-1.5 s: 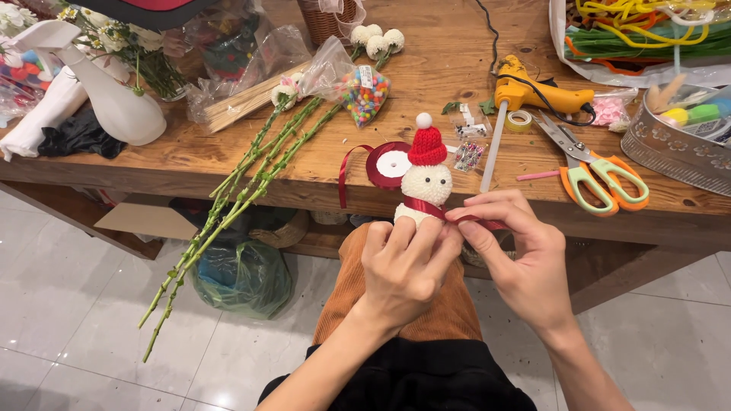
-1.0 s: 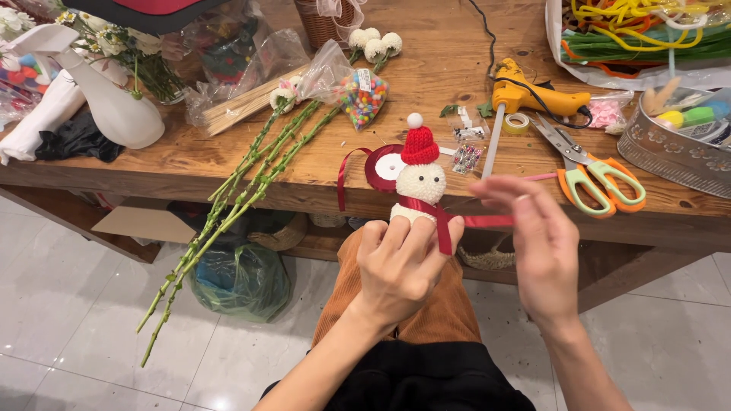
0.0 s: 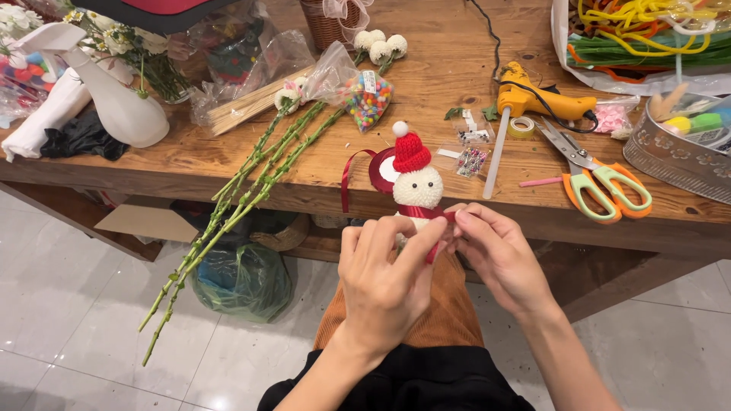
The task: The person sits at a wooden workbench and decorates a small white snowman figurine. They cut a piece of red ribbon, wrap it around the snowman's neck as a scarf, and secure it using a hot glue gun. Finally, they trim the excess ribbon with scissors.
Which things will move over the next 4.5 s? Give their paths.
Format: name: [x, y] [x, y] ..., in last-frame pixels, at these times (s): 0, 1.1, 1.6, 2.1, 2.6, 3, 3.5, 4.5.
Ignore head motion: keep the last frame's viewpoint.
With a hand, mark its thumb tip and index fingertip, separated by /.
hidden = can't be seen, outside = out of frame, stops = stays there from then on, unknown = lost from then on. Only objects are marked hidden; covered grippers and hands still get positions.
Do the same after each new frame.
red ribbon scarf: [432, 215] [428, 220] [434, 225] [421, 228] [423, 231] [420, 231] [431, 231] [428, 233]
left hand: [425, 236]/[440, 221] [402, 243]/[428, 233] [395, 256]/[389, 230] [411, 240]/[376, 192] [415, 243]/[381, 195] stops
right hand: [461, 216]/[448, 220] [438, 216]/[440, 218] [458, 215]/[450, 205] [447, 211]/[436, 204] [443, 213]/[438, 205] [553, 171]/[550, 171] [454, 227]/[441, 225] [448, 225]/[444, 232]

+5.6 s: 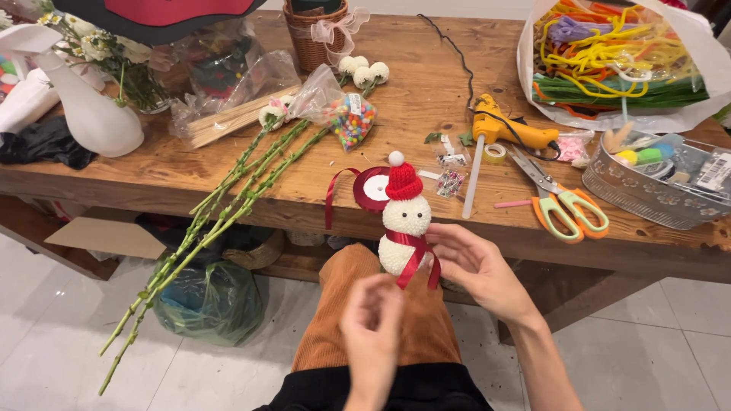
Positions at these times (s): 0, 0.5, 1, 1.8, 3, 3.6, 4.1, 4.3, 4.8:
left hand: [396, 288]/[392, 279] [457, 274]/[452, 274] [448, 276]/[453, 273] [450, 280]/[454, 282] [452, 279]/[454, 261] [410, 276]/[420, 256] [396, 253]/[412, 249] stops
right hand: [436, 262]/[427, 228] [442, 253]/[438, 255] [438, 241]/[431, 228] [430, 226]/[428, 227] [528, 65]/[532, 64] [440, 250]/[441, 263] [438, 233]/[432, 237] [435, 231]/[429, 235] [437, 234]/[436, 242]

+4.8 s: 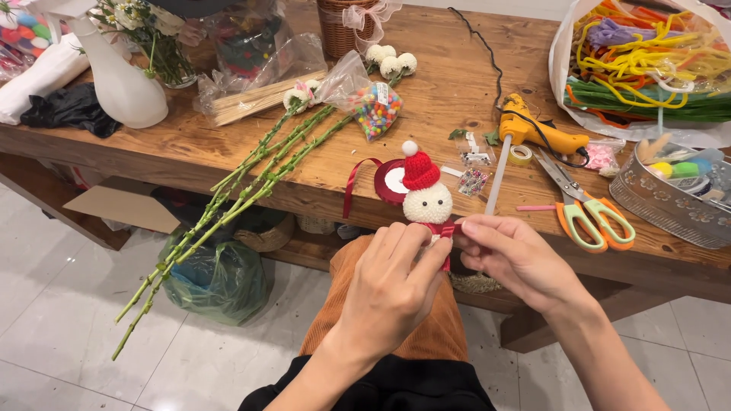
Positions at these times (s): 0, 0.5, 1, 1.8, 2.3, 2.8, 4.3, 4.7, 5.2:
scissors with light green handles: [577, 199] [577, 199] [577, 199] [577, 199] [581, 196] [597, 291] [471, 281] stops
left hand: [434, 245]/[441, 241] [437, 247]/[445, 246] [439, 246]/[441, 247] [361, 266]/[360, 249] [390, 264]/[408, 286] [440, 266]/[445, 280] [436, 255]/[438, 271] stops
right hand: [465, 229]/[463, 238] [455, 230]/[475, 247] [467, 216]/[462, 209] [613, 203]/[605, 213] [592, 221]/[598, 195] [647, 344]/[554, 295] [509, 329]/[462, 316] [493, 330]/[462, 317] [492, 329]/[462, 317]

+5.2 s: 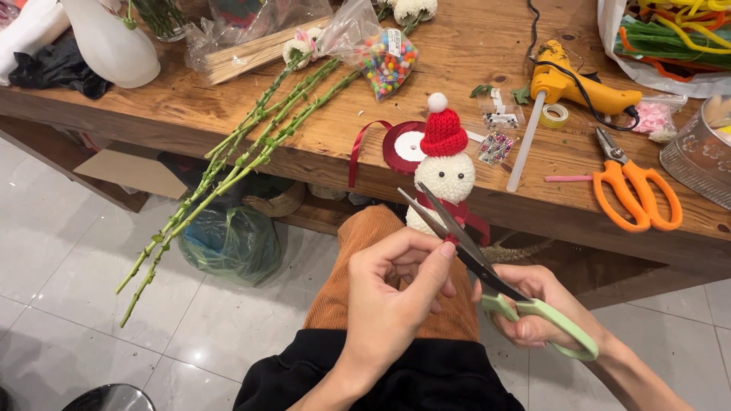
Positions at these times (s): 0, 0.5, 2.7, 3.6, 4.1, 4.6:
scissors with light green handles: [484, 272] [477, 275] [498, 341] [483, 273] stops
left hand: [452, 248]/[454, 266] [450, 257]/[452, 276] [508, 275]/[524, 271] [486, 262]/[510, 261] [497, 258]/[510, 260] [498, 262]/[508, 263]
right hand: [512, 329]/[476, 307] [514, 338]/[473, 307] [530, 375]/[454, 355] [509, 297]/[428, 294] [499, 302]/[430, 302] [500, 300]/[433, 299]

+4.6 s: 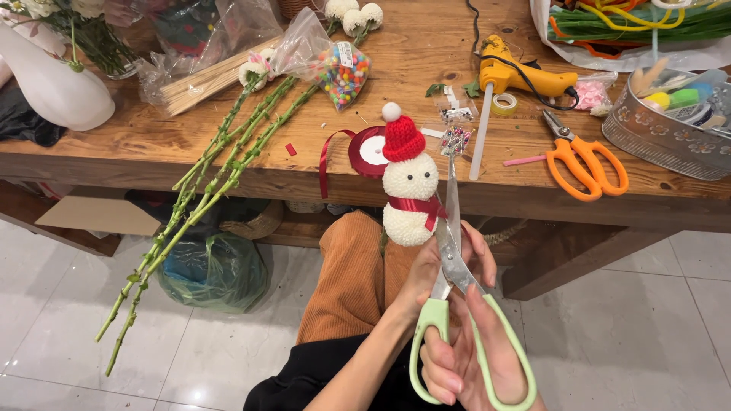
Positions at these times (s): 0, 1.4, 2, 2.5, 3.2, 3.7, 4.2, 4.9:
white snowman figurine with red knit hat: [410, 178] [410, 178] [410, 178] [410, 178] [410, 178] [410, 178] [410, 178] [415, 206]
red ribbon scarf: [431, 208] [427, 217] [427, 217] [427, 217] [427, 217] [427, 217] [427, 217] [426, 253]
scissors with light green handles: [455, 267] [596, 151] [591, 162] [605, 169] [536, 160] [514, 154] [515, 161] [515, 161]
longer red ribbon offcut: hidden hidden hidden [315, 108] [320, 131] [323, 140] stops
left hand: [466, 254]/[476, 253] [298, 225]/[278, 185] [290, 133]/[290, 116] [318, 122]/[311, 131] [317, 112]/[318, 119] [297, 99]/[299, 106] [327, 113]/[337, 111] [440, 267]/[396, 178]
right hand: [473, 289]/[413, 299] [586, 192]/[616, 161] [603, 188]/[632, 173] [621, 196]/[635, 179] [548, 186]/[561, 168] [520, 179]/[535, 177] [477, 181]/[461, 169] [443, 244]/[427, 206]

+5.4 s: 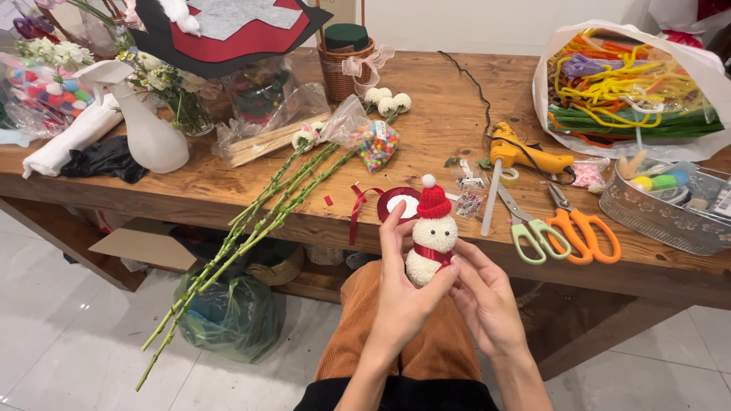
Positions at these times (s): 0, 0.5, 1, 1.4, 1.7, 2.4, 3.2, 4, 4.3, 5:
white snowman figurine with red knit hat: [434, 234] [430, 233] [429, 227] [434, 247] [409, 225] [391, 222] [432, 231] [435, 251] stops
red ribbon scarf: [443, 258] [434, 256] [438, 251] [431, 249] stops
left hand: [455, 266]/[406, 204] [450, 260]/[403, 205] [409, 281]/[405, 247] [402, 277]/[416, 271] [380, 263]/[394, 253] [372, 253]/[382, 250] [408, 271]/[418, 267] [471, 196]/[464, 193] [463, 201]/[459, 194] [447, 189]/[457, 194]
right hand: [455, 261]/[447, 240] [449, 251]/[443, 238] [454, 263]/[447, 257] [426, 291]/[426, 266] [436, 286]/[428, 275] [429, 290]/[424, 289] [427, 283]/[430, 257] [464, 235]/[484, 210] [452, 232]/[476, 205] [434, 201]/[478, 165]

